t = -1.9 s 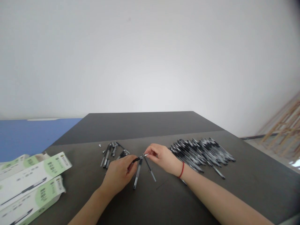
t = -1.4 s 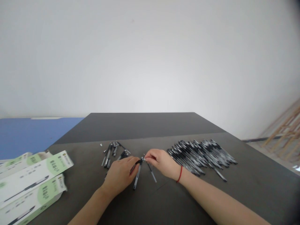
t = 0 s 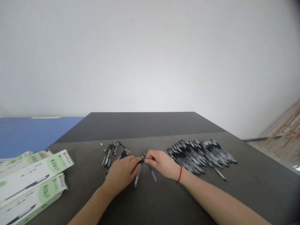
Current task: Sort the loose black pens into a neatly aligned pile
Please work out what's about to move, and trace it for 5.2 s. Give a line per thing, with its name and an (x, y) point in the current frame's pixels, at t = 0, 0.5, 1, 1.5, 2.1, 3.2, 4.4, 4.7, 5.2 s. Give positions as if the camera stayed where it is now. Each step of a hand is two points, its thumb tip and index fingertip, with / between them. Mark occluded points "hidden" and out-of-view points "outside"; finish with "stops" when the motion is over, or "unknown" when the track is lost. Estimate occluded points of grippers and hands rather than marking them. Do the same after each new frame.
black gel pen: (135, 164) (135, 163) (102, 149) (111, 149) (132, 159) (138, 160) hidden (170, 177) (170, 177)
black gel pen: (137, 175) (137, 175) (137, 175) (137, 175) (137, 175) (137, 175) (132, 158) (134, 158) (136, 159)
thin ink refill: (151, 170) (151, 170) (151, 170) (151, 170) (151, 170) (151, 170) (144, 157) (160, 138) (167, 132)
left hand: (138, 165)/(142, 162) (138, 163)/(141, 160) (107, 143)/(111, 144) (114, 145)/(118, 147) (136, 159)/(139, 157) (139, 161)/(142, 155) (130, 161)/(131, 160) (136, 159)/(138, 160) (136, 161)/(139, 161)
right hand: (146, 162)/(148, 163) (146, 157)/(147, 161) (127, 155)/(125, 156) (119, 168)/(120, 167) (149, 148)/(149, 148) (147, 152)/(147, 152) (145, 159)/(146, 160) (159, 135)/(159, 139) (161, 130)/(161, 132)

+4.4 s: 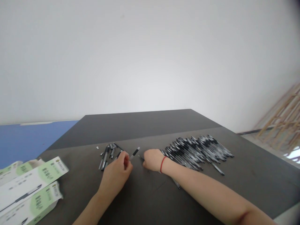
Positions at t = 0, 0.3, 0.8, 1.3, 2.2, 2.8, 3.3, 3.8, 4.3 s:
black gel pen: (129, 160) (132, 161) (133, 161) (132, 160) (133, 171) (131, 169) (131, 163) (135, 164) (136, 165)
thin ink refill: (142, 159) (156, 138) (160, 134) hidden hidden hidden hidden hidden hidden
silver pen tip cone: hidden hidden hidden hidden hidden (98, 149) (136, 139) (150, 152) (148, 158)
left hand: (128, 163)/(129, 162) (134, 161)/(136, 161) (134, 163)/(137, 162) (134, 161)/(137, 163) (140, 168)/(138, 178) (137, 167)/(137, 178) (136, 161)/(135, 172) (139, 163)/(136, 172) (140, 166)/(137, 172)
right hand: (144, 160)/(145, 161) (156, 135)/(156, 139) (158, 130)/(158, 132) (147, 143)/(144, 141) (108, 154)/(108, 156) (101, 156)/(101, 157) (131, 140)/(130, 141) (152, 152)/(151, 153) (149, 158)/(150, 160)

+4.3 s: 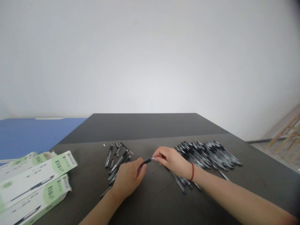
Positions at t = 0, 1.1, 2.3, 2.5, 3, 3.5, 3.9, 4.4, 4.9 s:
black gel pen: (142, 164) (144, 168) (148, 173) (150, 174) (149, 174) (144, 168) (147, 168) (147, 171) (154, 162)
clear pen cap: hidden hidden hidden hidden (121, 149) (141, 147) (161, 163) (158, 170) hidden
silver pen tip cone: (153, 159) (156, 164) hidden hidden hidden hidden hidden hidden hidden
silver pen tip cone: (104, 145) (104, 145) (99, 142) (105, 147) (109, 152) stops
left hand: (144, 165)/(142, 172) (146, 169)/(143, 174) (151, 177)/(148, 177) (152, 177)/(147, 179) (151, 175)/(147, 179) (147, 169)/(144, 174) (148, 170)/(145, 175) (148, 174)/(145, 179) (145, 164)/(148, 167)
right hand: (155, 159)/(155, 160) (156, 166)/(158, 166) (103, 148)/(104, 148) (108, 152)/(108, 152) (124, 150)/(122, 150) (146, 148)/(145, 147) (168, 163)/(166, 163) (163, 171)/(163, 172) (165, 151)/(165, 152)

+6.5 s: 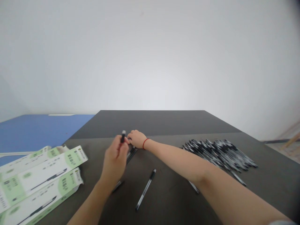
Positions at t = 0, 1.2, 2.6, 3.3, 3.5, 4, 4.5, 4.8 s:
black gel pen: hidden (148, 160) (150, 161) (146, 159) (146, 159) (146, 157) (153, 162) (154, 164)
silver pen tip cone: (117, 148) (117, 148) (117, 148) (117, 148) (115, 149) (134, 138) (169, 155) (166, 159)
right hand: (128, 140)/(128, 137) (165, 131)/(163, 132) (167, 138)/(166, 139) (125, 144)/(127, 143) (115, 150)/(119, 147) (135, 139)/(135, 140) (169, 156)/(168, 157) (166, 161)/(165, 162)

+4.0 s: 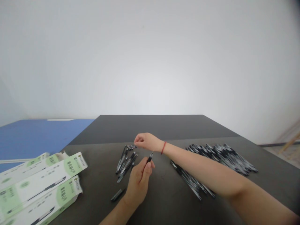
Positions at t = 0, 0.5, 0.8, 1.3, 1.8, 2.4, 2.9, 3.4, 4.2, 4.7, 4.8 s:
black gel pen: (147, 163) (154, 168) (155, 170) (156, 174) (157, 175) (157, 176) (157, 176) (159, 178) (161, 179) (156, 174) (153, 171)
clear pen cap: hidden hidden hidden hidden hidden hidden hidden hidden (126, 149) (150, 144) (169, 152)
silver pen tip cone: (135, 144) (172, 161) (169, 165) (168, 173) (170, 173) (169, 175) (170, 174) hidden hidden hidden hidden
left hand: (150, 163)/(153, 170) (156, 169)/(154, 175) (157, 172)/(154, 177) (159, 177)/(156, 180) (159, 178)/(157, 181) (159, 179)/(157, 181) (159, 179)/(157, 182) (162, 181)/(159, 183) (163, 182)/(159, 184) (158, 175)/(156, 178) (157, 172)/(156, 175)
right hand: (136, 145)/(136, 146) (171, 162)/(170, 162) (168, 166)/(167, 167) (167, 172)/(167, 176) (167, 175)/(168, 177) (168, 175)/(170, 181) (167, 178)/(169, 178) (155, 153)/(153, 154) (128, 150)/(128, 150) (152, 145)/(149, 145) (170, 153)/(168, 153)

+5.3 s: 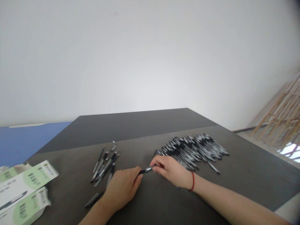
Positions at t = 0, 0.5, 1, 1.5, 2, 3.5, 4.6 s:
black gel pen: (139, 173) (142, 176) (151, 163) hidden hidden hidden hidden
black gel pen: (111, 176) (111, 176) (111, 176) (105, 189) (123, 172) (135, 179) (131, 171)
thin ink refill: (99, 159) (99, 159) (99, 159) (99, 159) (99, 159) (94, 155) (153, 163)
left hand: (141, 175)/(140, 179) (140, 179)/(140, 183) (141, 171)/(145, 172) (115, 164)/(110, 167) (129, 172)/(128, 172) (142, 179)/(146, 179) (137, 169)/(142, 169)
right hand: (154, 169)/(152, 170) (153, 174)/(151, 175) (160, 150)/(159, 152) (152, 166)/(149, 165) (151, 158)/(148, 155) (106, 150)/(106, 150) (168, 158)/(168, 160)

